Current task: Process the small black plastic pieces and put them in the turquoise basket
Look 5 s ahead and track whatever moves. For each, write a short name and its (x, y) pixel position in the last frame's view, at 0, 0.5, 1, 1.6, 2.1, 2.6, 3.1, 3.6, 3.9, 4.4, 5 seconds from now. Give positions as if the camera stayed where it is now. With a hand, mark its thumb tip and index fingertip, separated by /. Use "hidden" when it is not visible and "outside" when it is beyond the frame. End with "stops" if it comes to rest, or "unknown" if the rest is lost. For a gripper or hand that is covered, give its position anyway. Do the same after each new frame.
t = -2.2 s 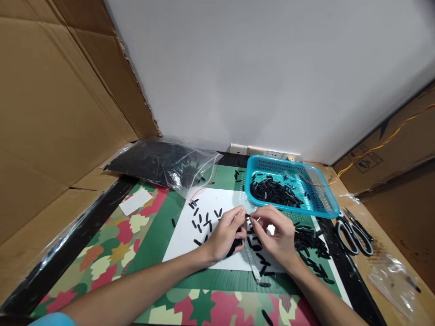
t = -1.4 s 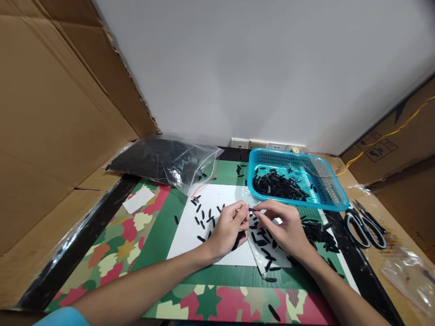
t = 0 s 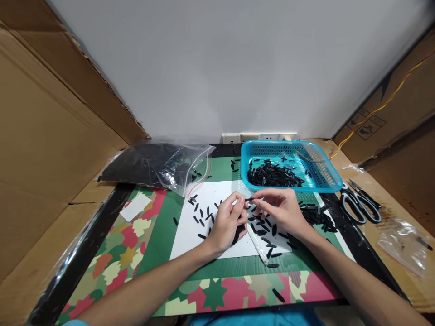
right hand: (252, 202)/(250, 201) (252, 200)/(251, 202) (253, 200)/(253, 205) (251, 202)/(249, 205) (251, 203)/(249, 203) (250, 202)/(249, 205) (250, 204)/(248, 205) (251, 202)/(250, 204) (252, 202)/(251, 205) (252, 202)/(251, 206) (267, 195)/(264, 198)

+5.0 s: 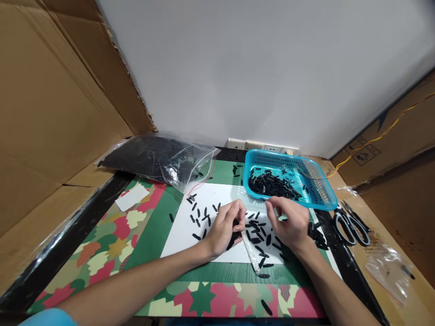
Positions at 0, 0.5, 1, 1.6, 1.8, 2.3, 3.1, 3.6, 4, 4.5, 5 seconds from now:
small black plastic piece: hidden hidden (242, 222) (250, 212) (249, 212) (248, 212) (248, 213) (247, 211) (247, 211) (247, 211) hidden
left hand: (241, 199)/(243, 218) (237, 194)/(239, 212) (238, 194)/(237, 210) (252, 206)/(243, 224) (250, 205)/(241, 221) (248, 204)/(239, 221) (248, 203)/(240, 220) (246, 203)/(239, 220) (247, 203)/(239, 221) (246, 202)/(238, 220) (241, 199)/(240, 217)
right hand: (268, 203)/(265, 205) (246, 229)/(243, 225) (247, 225)/(241, 225) (254, 209)/(253, 214) (253, 209)/(252, 213) (252, 216)/(249, 213) (254, 215)/(249, 215) (252, 213)/(249, 215) (253, 213)/(249, 214) (251, 211)/(250, 220) (276, 192)/(276, 184)

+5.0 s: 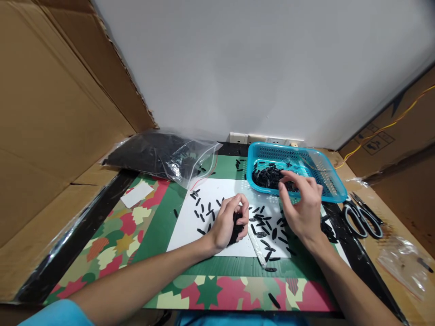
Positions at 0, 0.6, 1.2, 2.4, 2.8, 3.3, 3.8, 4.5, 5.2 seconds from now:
small black plastic piece: hidden (237, 218) (252, 203) (253, 200) (253, 202) (253, 201) (253, 204) stops
left hand: (244, 192)/(243, 211) (243, 191)/(243, 205) (251, 195)/(247, 213) (253, 193)/(245, 208) (254, 194)/(246, 207) (250, 193)/(247, 205) (254, 196)/(249, 210) (257, 202)/(250, 212) (257, 204)/(251, 215)
right hand: (280, 185)/(279, 176) (241, 227)/(237, 226) (263, 210)/(256, 210) (258, 204)/(254, 204) (261, 205)/(256, 205) (260, 205)/(256, 205) (259, 208)/(256, 211) (255, 211)/(252, 216) (254, 213)/(254, 226)

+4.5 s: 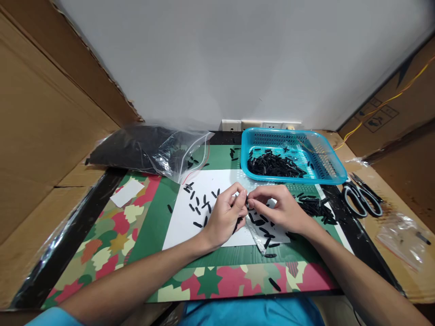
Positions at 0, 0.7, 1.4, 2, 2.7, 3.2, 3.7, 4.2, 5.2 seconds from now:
handful of small black plastic pieces: (238, 224) (239, 223) (238, 225) (235, 225) (237, 225) (230, 218) (229, 215) (229, 221) (232, 222)
small black plastic piece: hidden hidden hidden hidden hidden hidden hidden (236, 218) (246, 191)
left hand: (251, 192)/(244, 203) (251, 194)/(246, 205) (246, 190)/(245, 201) (243, 188)/(241, 198) (244, 188)/(243, 200) (237, 181)/(237, 194) (233, 179)/(237, 194) (235, 181)/(238, 196) (243, 185)/(241, 201)
right hand: (250, 201)/(247, 207) (249, 203)/(250, 216) (249, 197)/(251, 206) (249, 195)/(253, 197) (254, 195)/(257, 203) (273, 182)/(274, 175) (232, 232)/(227, 234) (242, 220)/(237, 226) (250, 193)/(248, 192)

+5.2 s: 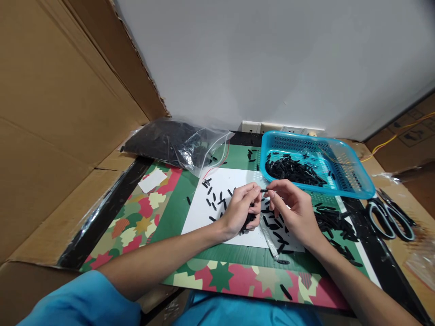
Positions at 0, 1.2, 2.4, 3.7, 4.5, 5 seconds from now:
right hand: (269, 193)/(266, 192) (270, 196)/(267, 193) (270, 198)/(266, 202) (267, 198)/(267, 203) (265, 197)/(267, 199) (265, 199)/(268, 195)

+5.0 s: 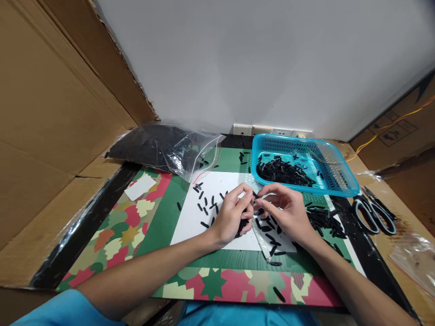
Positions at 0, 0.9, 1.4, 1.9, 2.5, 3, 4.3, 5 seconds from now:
handful of small black plastic pieces: (243, 225) (244, 229) (243, 226) (243, 226) (242, 226) (242, 226) (238, 220) (224, 201)
left hand: (255, 191)/(251, 201) (255, 195)/(255, 203) (252, 191)/(251, 199) (254, 192)/(252, 201) (252, 190)/(252, 200) (250, 190)/(250, 200) (245, 187)/(247, 201) (230, 173)/(227, 184)
right hand: (256, 203)/(259, 199) (260, 199)/(262, 206) (263, 196)/(263, 195) (260, 199)/(259, 201) (263, 198)/(261, 199) (264, 198)/(262, 188) (285, 187)/(279, 184) (239, 231)/(232, 227)

